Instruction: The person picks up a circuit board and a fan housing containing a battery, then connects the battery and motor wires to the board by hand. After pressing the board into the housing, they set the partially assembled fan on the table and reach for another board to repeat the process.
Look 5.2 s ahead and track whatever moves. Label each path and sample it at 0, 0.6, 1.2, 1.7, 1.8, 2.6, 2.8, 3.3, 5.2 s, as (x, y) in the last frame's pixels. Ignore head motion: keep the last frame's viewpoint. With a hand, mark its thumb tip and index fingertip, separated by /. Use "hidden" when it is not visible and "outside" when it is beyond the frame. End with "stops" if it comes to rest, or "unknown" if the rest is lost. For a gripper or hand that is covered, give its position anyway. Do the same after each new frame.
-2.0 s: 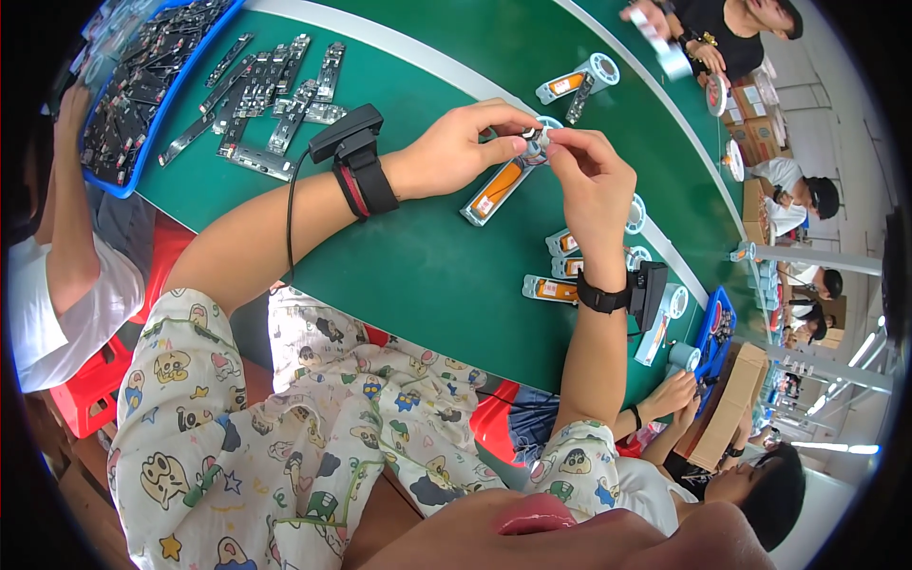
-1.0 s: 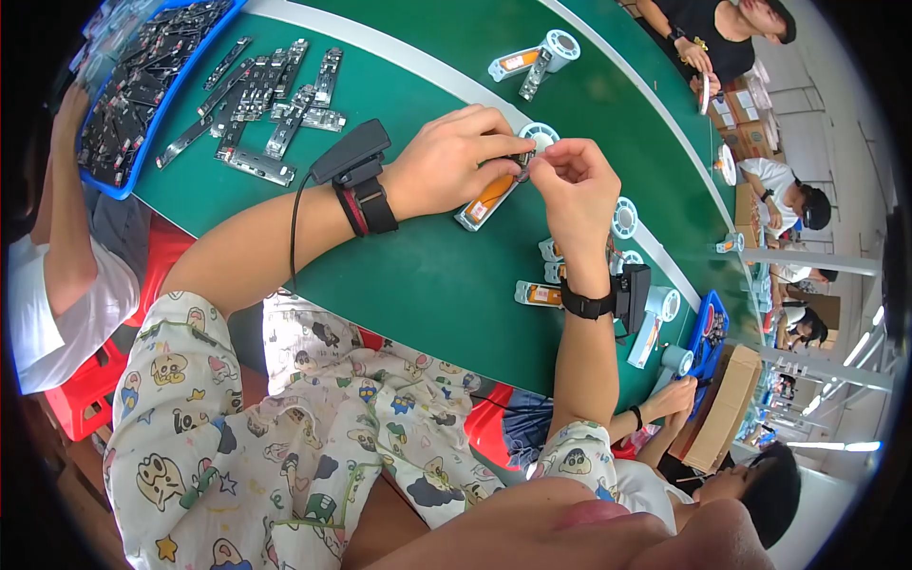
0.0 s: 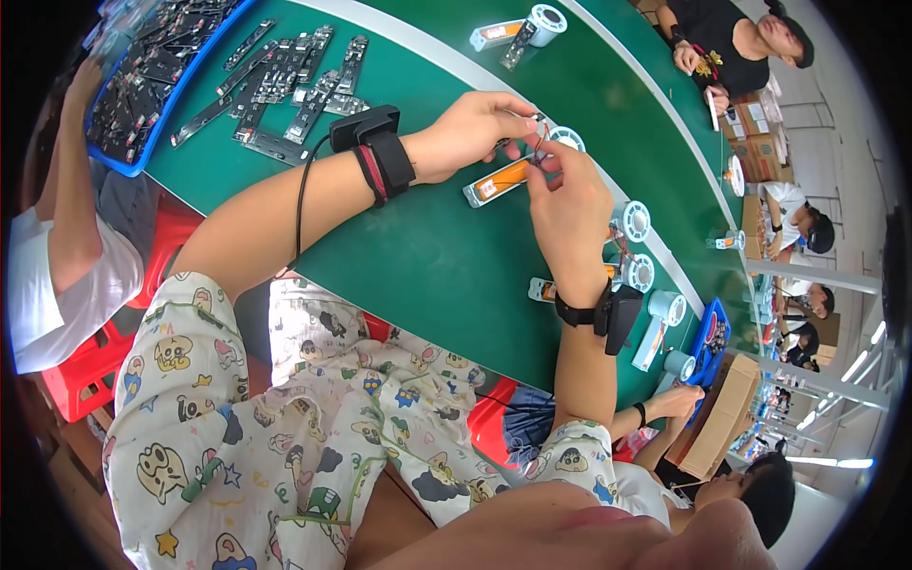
black circuit board: (527, 128) (529, 128) (507, 127) (516, 137) (517, 138) (505, 137) (506, 141) (512, 134) (526, 162)
left hand: (536, 125)/(539, 123) (535, 129)/(539, 129) (509, 132)/(525, 123) (513, 143)/(536, 142) (516, 144)/(538, 143) (510, 154)/(536, 146) (507, 159)/(535, 148) (511, 160)/(536, 157) (529, 163)/(525, 171)
right hand: (534, 165)/(546, 151) (536, 155)/(547, 148) (538, 152)/(545, 153) (532, 155)/(539, 152) (535, 157)/(539, 153) (539, 158)/(546, 154) (537, 160)/(549, 150) (534, 164)/(554, 147) (546, 178)/(549, 176)

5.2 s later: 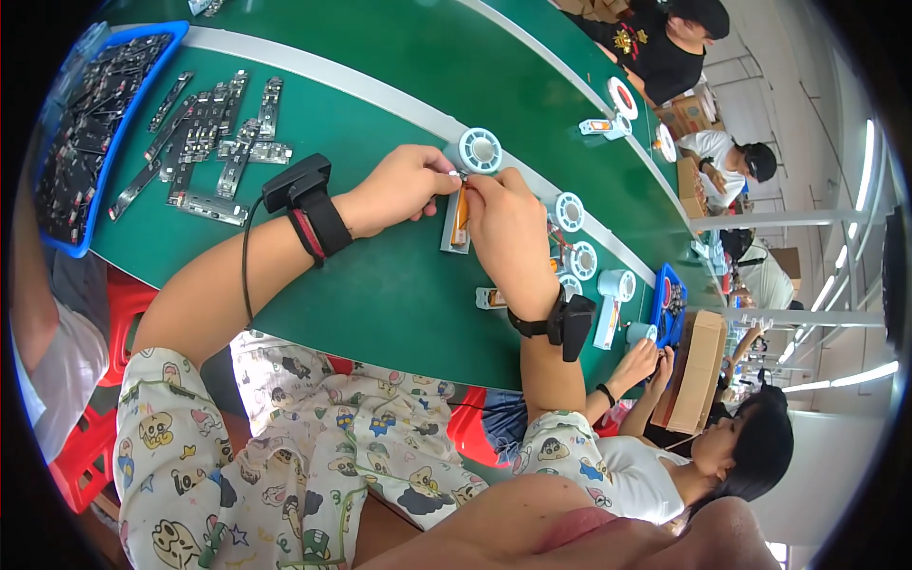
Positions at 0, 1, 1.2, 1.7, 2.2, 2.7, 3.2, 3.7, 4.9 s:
light blue fan housing with battery: (462, 199) (462, 199) (462, 199) (462, 199) (453, 202) (451, 194) (450, 194) (452, 200) (456, 98)
black circuit board: (453, 175) (436, 175) (431, 181) (411, 203) (436, 203) (440, 209) (441, 214) (452, 217) (512, 132)
left hand: (456, 177)/(453, 185) (455, 173)/(450, 181) (460, 175)/(453, 184) (462, 174)/(453, 182) (456, 174)/(452, 170) (452, 175)/(449, 168) (458, 187)/(449, 176) (474, 198)/(460, 196) (474, 188)/(469, 155)
right hand: (474, 188)/(477, 185) (473, 178)/(477, 175) (476, 176)/(481, 170) (476, 194)/(476, 182) (472, 178)/(476, 180) (459, 203)/(466, 180) (467, 185)/(473, 187) (483, 185)/(484, 185) (517, 107)/(531, 122)

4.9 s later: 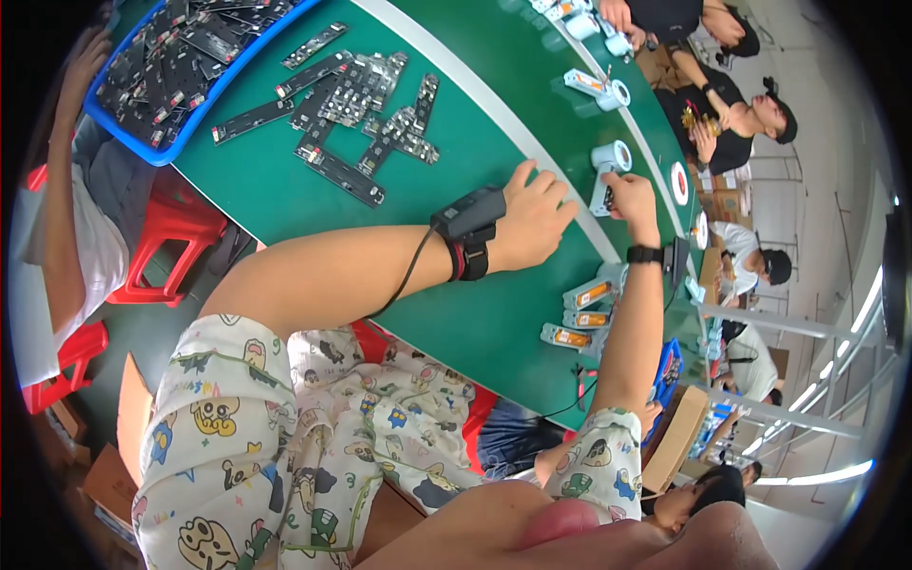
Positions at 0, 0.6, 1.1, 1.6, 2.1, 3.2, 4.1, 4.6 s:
light blue fan housing with battery: (607, 177) (580, 120) (580, 120) (580, 120) (580, 120) (580, 120) hidden hidden
black circuit board: (606, 198) (598, 169) (583, 126) (583, 126) (583, 126) (583, 126) hidden hidden
light blue fan housing with battery: (596, 88) (574, 69) (544, 132) (530, 229) stops
black circuit board: (385, 141) (385, 141) (385, 141) (385, 141) (380, 141) (604, 161) (551, 188) (550, 198)
left hand: (561, 235)/(567, 206) (549, 222)/(549, 219) (560, 305)/(560, 299) (577, 167)/(575, 152) (561, 208)/(580, 176) (599, 171)/(595, 148) (547, 195)/(548, 179) (554, 209)/(555, 190)
right hand: (605, 171)/(610, 186) (584, 75)/(578, 60) (531, 181)/(520, 169) (578, 161)/(567, 153) (399, 134)/(384, 112) (583, 220)/(592, 212) (555, 207)/(562, 201) (559, 205)/(566, 202)

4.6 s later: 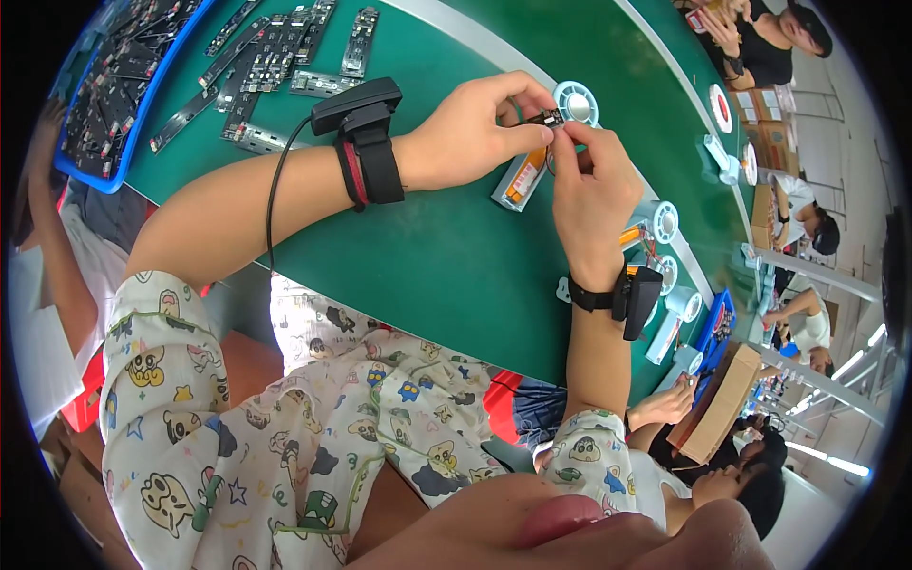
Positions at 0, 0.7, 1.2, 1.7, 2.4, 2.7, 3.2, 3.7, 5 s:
black circuit board: (539, 121) (516, 137) (533, 139) (532, 139) (533, 135) (527, 125) (523, 119) (527, 123) (530, 130)
left hand: (550, 135)/(552, 112) (534, 133)/(534, 134) (532, 145)/(530, 137) (531, 150)/(530, 146) (536, 150)/(535, 139) (535, 135)/(542, 122) (538, 130)/(546, 117) (536, 133)/(549, 118) (541, 148)/(555, 122)
right hand: (558, 130)/(568, 126) (548, 146)/(557, 143) (546, 151)/(555, 143) (545, 154)/(551, 141) (549, 150)/(564, 145) (537, 183)/(555, 177) (581, 136)/(580, 119) (572, 137)/(573, 124) (573, 142)/(579, 123)

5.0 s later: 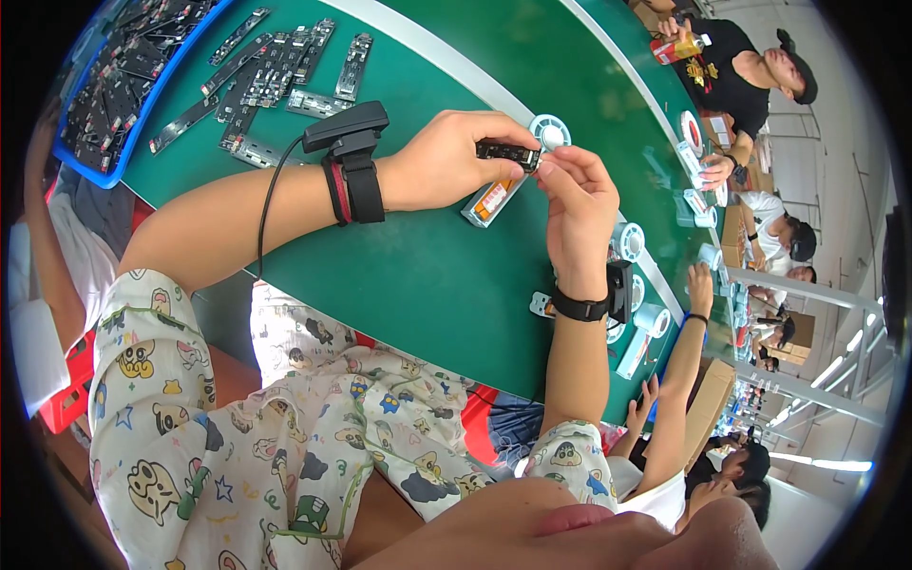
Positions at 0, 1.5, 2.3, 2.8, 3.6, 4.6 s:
black circuit board: (507, 154) (509, 158) (520, 172) (529, 192) (528, 176) (515, 178)
left hand: (517, 171)/(530, 147) (505, 166)/(530, 150) (509, 170)/(534, 156) (500, 182)/(531, 174) (522, 175)/(529, 162) (519, 185)/(510, 173)
right hand: (547, 166)/(553, 148) (536, 171)/(537, 160) (539, 170)/(544, 152) (534, 184)/(538, 158) (526, 184)/(531, 178) (535, 181)/(539, 176)

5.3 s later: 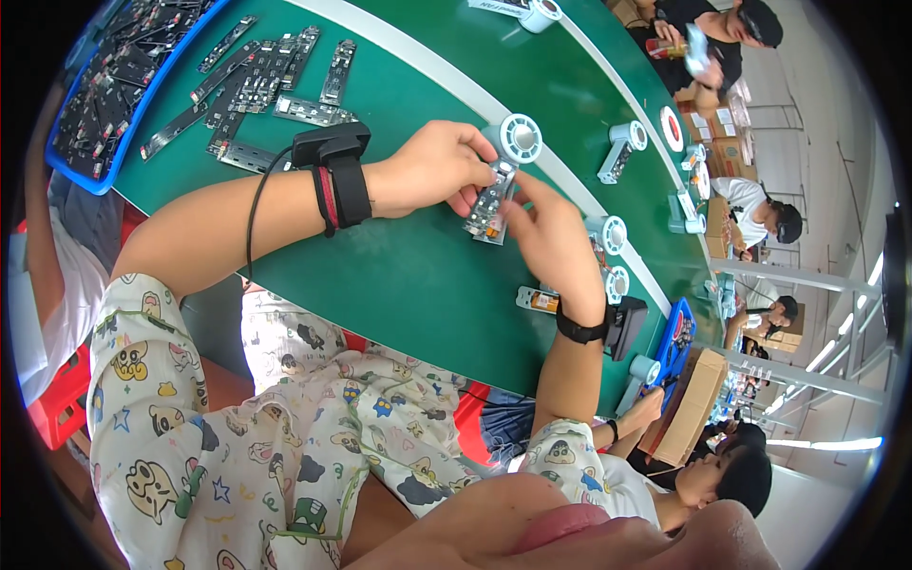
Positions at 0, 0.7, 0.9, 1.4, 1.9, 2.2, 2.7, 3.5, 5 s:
light blue fan housing with battery: (502, 182) (525, 193) (517, 180) (501, 158) (495, 158) (621, 144) (609, 135) stops
black circuit board: (489, 199) (515, 234) (509, 219) (499, 204) (578, 175) (610, 165) (600, 148) stops
light blue fan housing with battery: (597, 242) (597, 242) (597, 242) (597, 242) (597, 242) (597, 242) (597, 242) (552, 197) (506, 160)
light blue fan housing with battery: (606, 284) (606, 284) (606, 284) (606, 284) (606, 284) (606, 284) (606, 284) (567, 232) (530, 191)
light blue fan housing with battery: (546, 302) (546, 302) (546, 302) (546, 302) (546, 302) (546, 302) (546, 302) (575, 308) (583, 387)
left hand: (496, 176)/(492, 167) (522, 235)/(520, 201) (516, 240)/(519, 199) (499, 229)/(518, 189) (503, 227)/(521, 183) (501, 239)/(516, 211) (499, 247)/(513, 224) (535, 227)/(546, 193) (364, 113)/(366, 90)
right hand: (512, 201)/(513, 182) (538, 191)/(538, 188) (534, 190)/(530, 194) (503, 203)/(521, 211) (504, 195)/(524, 215) (603, 149)/(610, 178) (660, 241)/(665, 248) (565, 222)/(591, 212) (552, 275)/(555, 262)

